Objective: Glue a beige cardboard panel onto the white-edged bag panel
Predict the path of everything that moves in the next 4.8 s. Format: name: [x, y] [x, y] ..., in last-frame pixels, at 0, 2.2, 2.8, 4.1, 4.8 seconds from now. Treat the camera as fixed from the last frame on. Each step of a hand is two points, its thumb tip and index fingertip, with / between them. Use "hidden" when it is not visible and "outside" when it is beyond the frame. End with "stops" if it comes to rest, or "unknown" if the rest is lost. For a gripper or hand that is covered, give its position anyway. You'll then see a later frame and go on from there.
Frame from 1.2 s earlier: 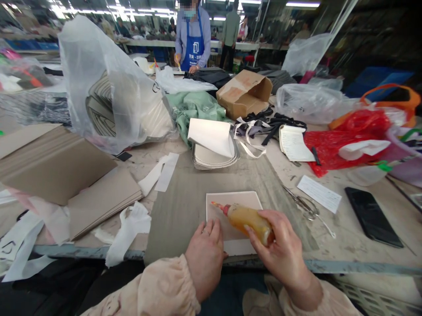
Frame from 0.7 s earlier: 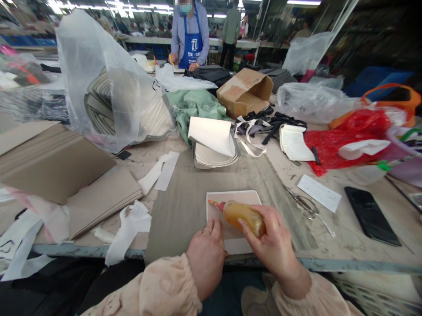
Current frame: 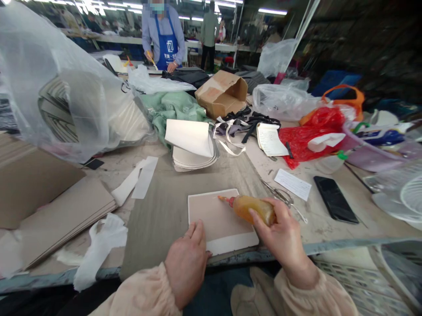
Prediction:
squeeze bottle of amber glue: [252, 210] [314, 190] [286, 165] [262, 169] [262, 169]
white rectangular strip: [145, 177] [140, 175] [139, 168] [216, 205] [214, 200]
left hand: [204, 249]/[204, 227] [151, 192]/[145, 188] [136, 181]/[136, 185] [203, 208]/[199, 197] [199, 203]/[195, 185]
right hand: [254, 210]/[261, 201] [316, 189]/[294, 180] [289, 174]/[281, 171] [236, 199]/[233, 186] [234, 194]/[237, 177]

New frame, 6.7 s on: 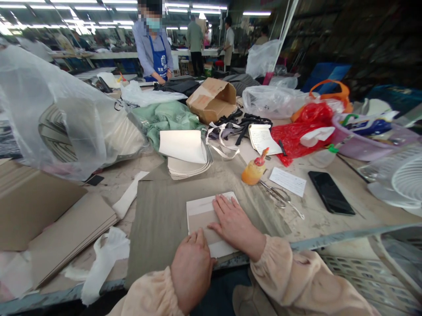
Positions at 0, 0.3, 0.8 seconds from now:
left hand: [211, 258]/[206, 238] [211, 257]/[206, 237] [194, 212]/[182, 198]

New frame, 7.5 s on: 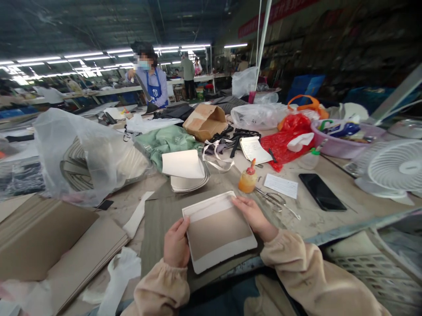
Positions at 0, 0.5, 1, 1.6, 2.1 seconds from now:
white-edged panel with beige cardboard: [217, 229] [220, 230] [226, 230] [220, 229] [219, 227]
white rectangular strip: [210, 208] [213, 208] [220, 208] [215, 211] [214, 207]
left hand: [192, 216]/[193, 215] [197, 217]/[195, 217] [213, 229]/[210, 219] [208, 227]/[204, 218] [204, 223]/[200, 215]
right hand: [233, 198]/[230, 205] [235, 197]/[233, 205] [249, 192]/[246, 203] [281, 186]/[288, 178] [279, 184]/[286, 175]

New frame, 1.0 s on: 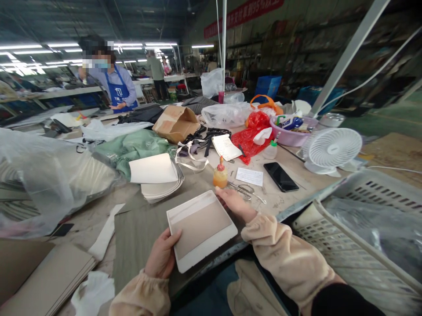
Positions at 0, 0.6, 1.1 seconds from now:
left hand: [185, 231]/[183, 221] [180, 230]/[178, 221] [177, 227]/[174, 219]
right hand: [217, 188]/[216, 199] [247, 178]/[253, 170] [246, 176]/[252, 168]

